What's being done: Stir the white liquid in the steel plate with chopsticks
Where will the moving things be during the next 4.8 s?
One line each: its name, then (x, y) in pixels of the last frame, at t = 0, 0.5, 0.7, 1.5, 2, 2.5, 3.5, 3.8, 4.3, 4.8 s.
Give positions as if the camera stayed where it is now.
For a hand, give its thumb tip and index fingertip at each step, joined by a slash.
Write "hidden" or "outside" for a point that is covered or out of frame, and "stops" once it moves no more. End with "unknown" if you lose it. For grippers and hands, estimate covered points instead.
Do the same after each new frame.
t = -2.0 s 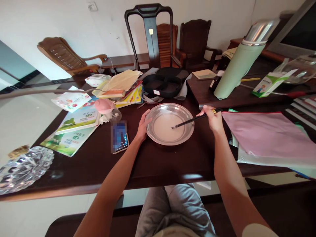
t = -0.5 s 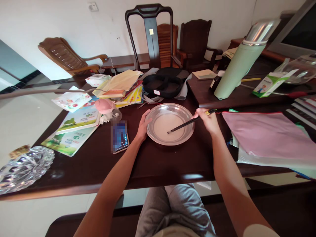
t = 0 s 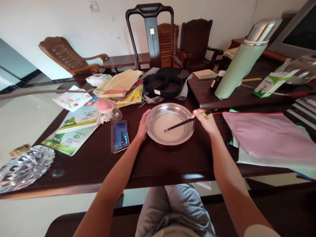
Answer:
pair of black chopsticks: (189, 120) (187, 120) (195, 116) (187, 118) (189, 117) (193, 117) (196, 119) (188, 117) (192, 116) (195, 116)
right hand: (193, 110)/(192, 118) (192, 111)/(192, 118) (201, 106)/(198, 115) (191, 112)/(190, 118) (194, 110)/(193, 116) (198, 108)/(195, 116) (202, 105)/(199, 115) (193, 111)/(191, 117) (197, 108)/(195, 115) (201, 106)/(198, 115)

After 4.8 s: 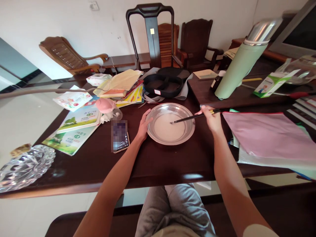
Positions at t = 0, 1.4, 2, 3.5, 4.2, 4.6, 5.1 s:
pair of black chopsticks: (196, 116) (197, 117) (193, 119) (187, 118) (194, 119) (196, 118) (194, 119)
right hand: (201, 106)/(198, 115) (203, 105)/(199, 115) (198, 108)/(196, 117) (192, 112)/(191, 118) (200, 107)/(197, 117) (202, 106)/(199, 116) (199, 107)/(197, 117)

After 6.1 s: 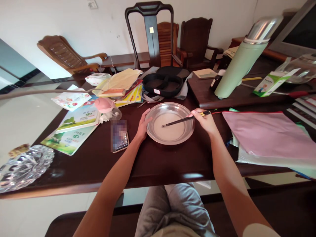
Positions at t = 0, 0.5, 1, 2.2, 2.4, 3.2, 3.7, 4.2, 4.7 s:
pair of black chopsticks: (187, 119) (189, 117) (194, 115) (187, 119) (196, 115) (190, 116) (193, 115) (195, 116) (196, 117)
right hand: (192, 111)/(191, 118) (194, 110)/(192, 116) (198, 107)/(196, 114) (192, 111)/(191, 118) (201, 105)/(198, 114) (193, 109)/(192, 115) (198, 107)/(195, 114) (201, 105)/(198, 114) (202, 105)/(199, 114)

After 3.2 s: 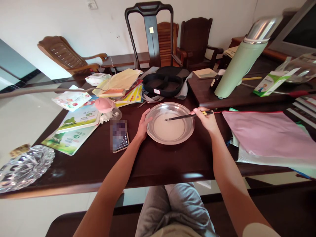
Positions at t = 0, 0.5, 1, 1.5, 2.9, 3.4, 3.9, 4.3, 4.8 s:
pair of black chopsticks: (190, 116) (193, 115) (195, 116) (196, 117) (196, 119) (195, 119) (190, 120) (196, 119) (193, 119)
right hand: (193, 109)/(192, 115) (198, 107)/(195, 114) (201, 105)/(198, 114) (202, 105)/(199, 114) (202, 105)/(200, 115) (199, 106)/(197, 116) (195, 109)/(194, 117) (201, 105)/(199, 116) (198, 107)/(196, 117)

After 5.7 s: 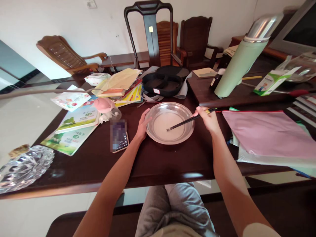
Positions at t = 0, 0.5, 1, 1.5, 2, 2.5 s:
right hand: (196, 107)/(194, 116) (192, 110)/(192, 118) (190, 111)/(190, 117) (192, 109)/(191, 115) (195, 107)/(194, 114) (200, 105)/(197, 113)

